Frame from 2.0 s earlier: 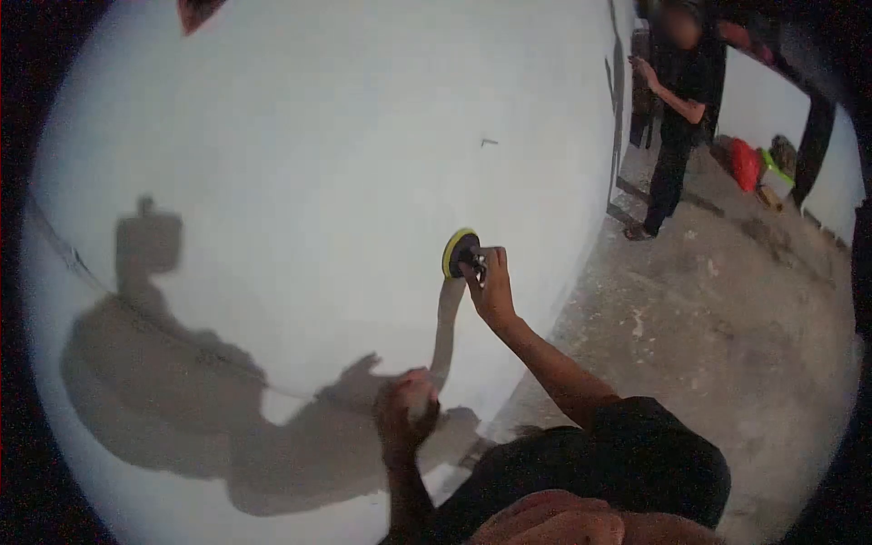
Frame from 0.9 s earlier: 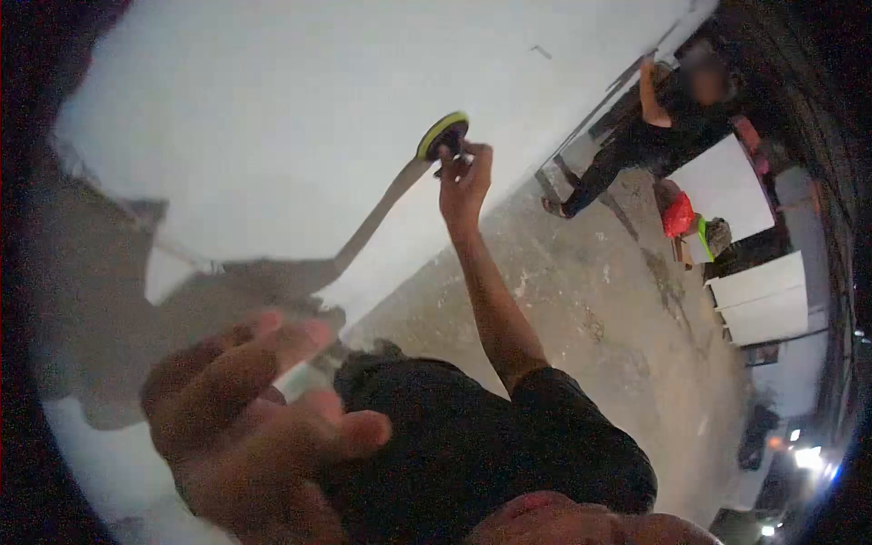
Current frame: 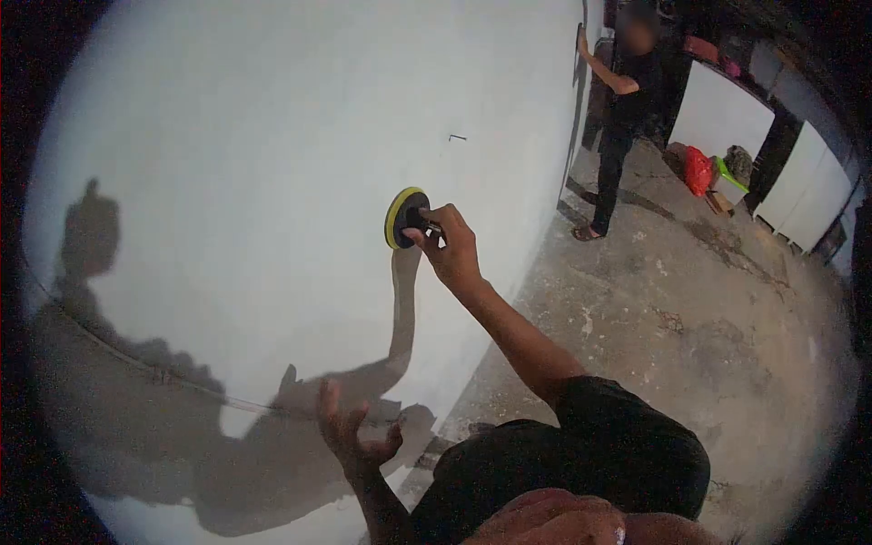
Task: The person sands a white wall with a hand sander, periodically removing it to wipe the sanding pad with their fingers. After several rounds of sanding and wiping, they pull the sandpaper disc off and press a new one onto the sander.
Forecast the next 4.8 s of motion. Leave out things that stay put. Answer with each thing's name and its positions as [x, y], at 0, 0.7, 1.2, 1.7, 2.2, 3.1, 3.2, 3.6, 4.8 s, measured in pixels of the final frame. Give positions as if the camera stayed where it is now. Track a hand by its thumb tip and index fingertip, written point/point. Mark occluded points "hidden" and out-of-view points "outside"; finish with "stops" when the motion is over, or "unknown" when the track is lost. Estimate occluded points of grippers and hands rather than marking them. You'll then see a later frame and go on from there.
round black and yellow hand sander: [407, 218] [420, 194] [439, 93] [456, 63] [430, 99] [436, 128] [435, 163] [409, 222] [423, 194]
left hand: [389, 420]/[362, 401] [388, 420]/[358, 404] [393, 413]/[367, 395] [410, 414]/[377, 389] [421, 412]/[383, 386] [446, 388]/[423, 345] [439, 387]/[417, 344] [406, 428]/[388, 394] [410, 367]/[373, 333]
right hand: [407, 234]/[423, 216] [420, 202]/[437, 188] [440, 103]/[457, 86] [456, 68]/[475, 66] [433, 108]/[456, 100] [438, 124]/[458, 134] [439, 159]/[454, 166] [411, 222]/[428, 224] [429, 205]/[432, 188]

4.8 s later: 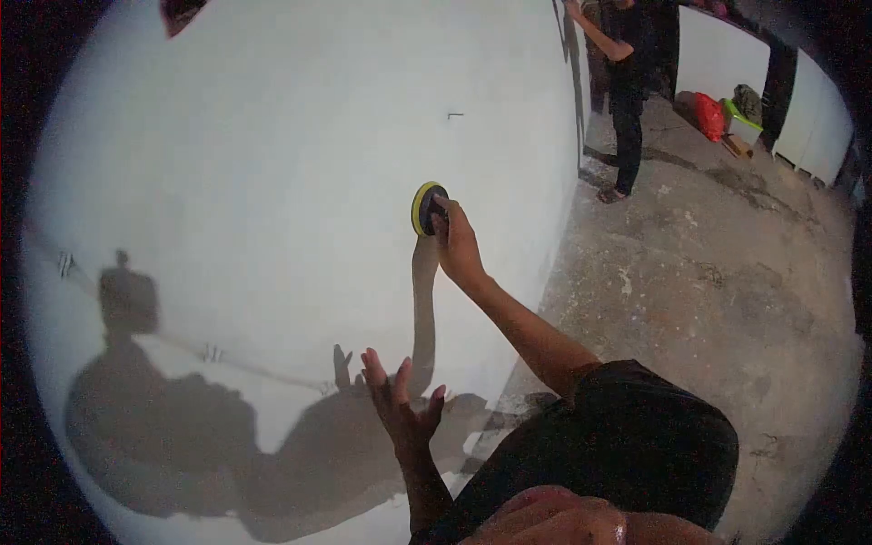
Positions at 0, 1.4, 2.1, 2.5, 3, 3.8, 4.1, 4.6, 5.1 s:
round black and yellow hand sander: [431, 208] [423, 97] [423, 97] [423, 97] [431, 88] [433, 89] [432, 106] [436, 98] [427, 117]
left hand: [444, 383]/[403, 358] [456, 383]/[418, 366] [464, 391]/[406, 373] [459, 404]/[396, 391] [462, 391]/[403, 375] [465, 369]/[429, 349] [459, 370]/[441, 357] [461, 374]/[440, 362] [467, 370]/[447, 355]
right hand: [439, 218]/[439, 201] [403, 119]/[442, 75] [401, 119]/[438, 81] [395, 119]/[440, 74] [410, 104]/[444, 65] [412, 109]/[445, 67] [412, 125]/[444, 79] [414, 122]/[447, 74] [408, 152]/[438, 87]

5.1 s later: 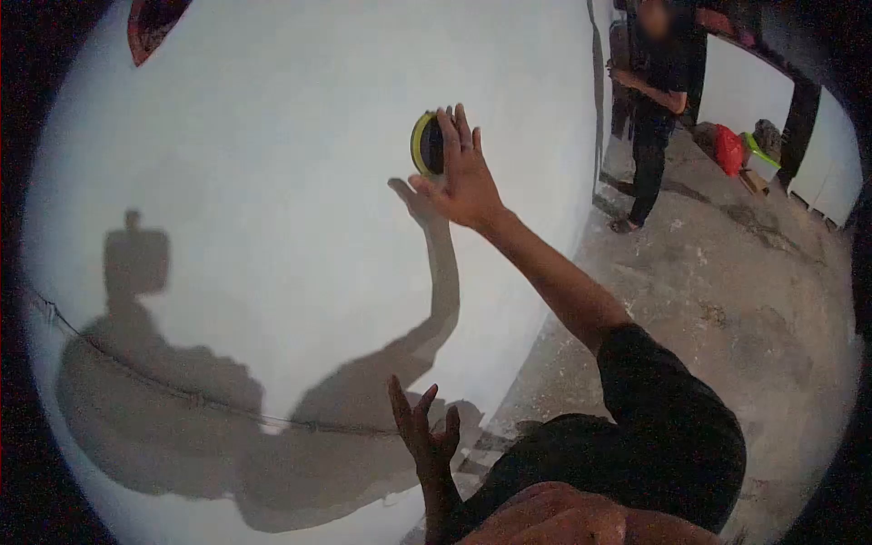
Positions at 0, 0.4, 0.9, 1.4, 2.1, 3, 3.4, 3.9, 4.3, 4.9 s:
round black and yellow hand sander: [432, 143] [431, 120] [416, 178] [432, 201] [459, 252] [414, 291] [409, 294] [438, 254] [453, 219] [466, 204]
left hand: [451, 403]/[432, 387] [456, 396]/[431, 377] [447, 399]/[426, 378] [447, 418]/[405, 388] [451, 431]/[426, 395] [455, 434]/[432, 405] [455, 433]/[434, 404] [458, 415]/[437, 385] [456, 373]/[433, 348] [461, 360]/[436, 341]
right hand: [409, 178]/[446, 112] [404, 159]/[449, 88] [395, 218]/[429, 148] [411, 226]/[450, 175] [438, 262]/[458, 238] [403, 302]/[430, 268] [400, 299]/[424, 267] [427, 258]/[458, 233] [440, 224]/[467, 202] [444, 226]/[479, 185]

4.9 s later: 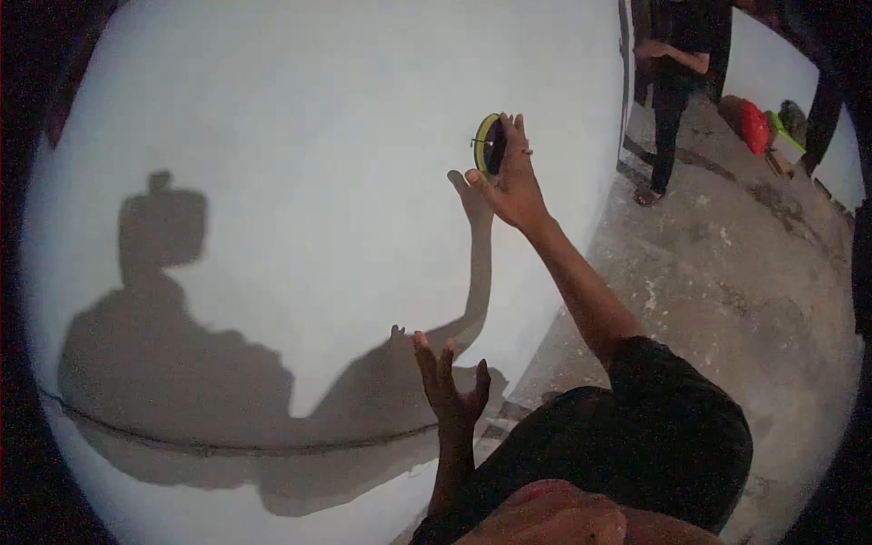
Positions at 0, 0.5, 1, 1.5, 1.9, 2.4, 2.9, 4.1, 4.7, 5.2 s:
round black and yellow hand sander: [492, 144] [491, 170] [490, 198] [459, 208] [469, 206] [455, 187] [453, 137] [470, 125] [471, 108] [467, 173]
left hand: [483, 362]/[450, 341] [475, 367]/[440, 345] [480, 371]/[444, 351] [464, 399]/[422, 384] [471, 398]/[434, 383] [474, 387]/[438, 369] [475, 385]/[441, 368] [476, 390]/[439, 374] [491, 390]/[443, 368] [480, 400]/[422, 386]

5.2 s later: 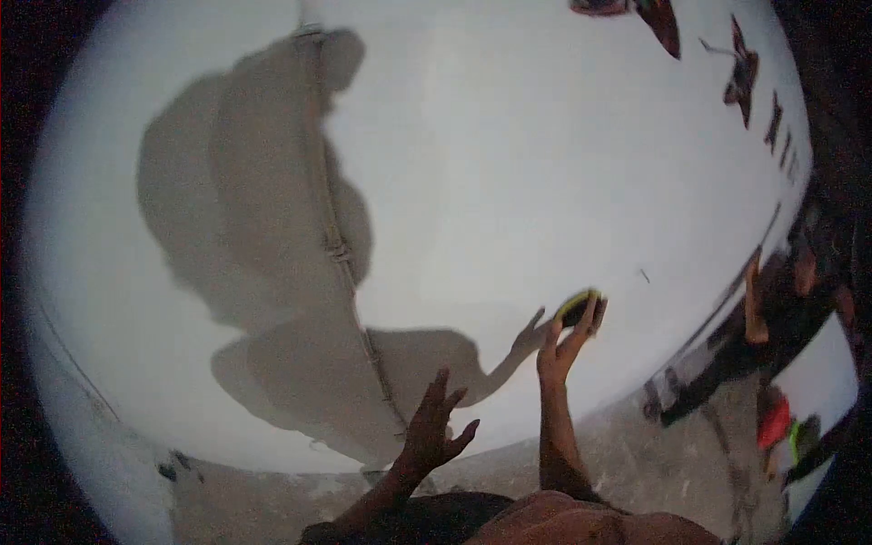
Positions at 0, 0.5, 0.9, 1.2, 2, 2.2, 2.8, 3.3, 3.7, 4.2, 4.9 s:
round black and yellow hand sander: [579, 309] [575, 306] [549, 355] [515, 406] [485, 393] [534, 362] [504, 319] [526, 323] [532, 330] [571, 288] [632, 238]
left hand: [476, 424]/[463, 387] [477, 415]/[473, 377] [462, 418]/[461, 380] [440, 423]/[436, 386] [425, 433]/[425, 394] [446, 432]/[442, 382] [454, 426]/[454, 377] [449, 419]/[448, 373] [451, 406]/[451, 365] [490, 388]/[487, 349] unknown
right hand: [556, 323]/[595, 298] [575, 317]/[591, 301] [557, 365]/[550, 352] [514, 412]/[507, 400] [488, 401]/[469, 392] [541, 375]/[531, 364] [501, 332]/[520, 326] [514, 331]/[529, 333] [526, 336]/[537, 338] [569, 295]/[583, 295] [623, 255]/[638, 239]

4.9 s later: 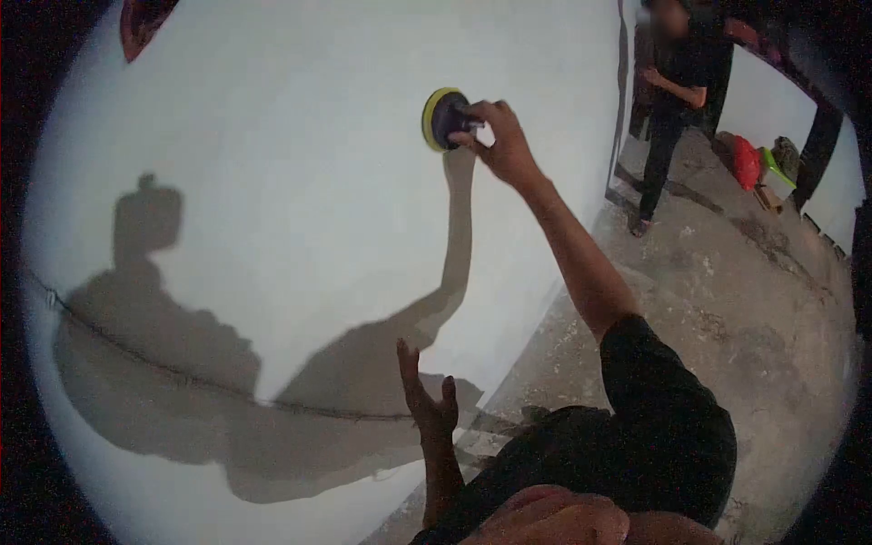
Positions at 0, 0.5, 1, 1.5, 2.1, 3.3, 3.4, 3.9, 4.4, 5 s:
round black and yellow hand sander: [447, 120] [442, 126] [430, 135] [436, 86] [463, 266] [421, 411] [420, 416] [408, 416] [417, 422] [408, 423]
right hand: [452, 146]/[454, 115] [454, 153]/[452, 123] [448, 152]/[441, 117] [445, 126]/[448, 91] [467, 272]/[472, 262] [433, 386]/[453, 412] [426, 385]/[444, 414] [413, 394]/[424, 405] [411, 407]/[432, 414] [412, 393]/[428, 417]

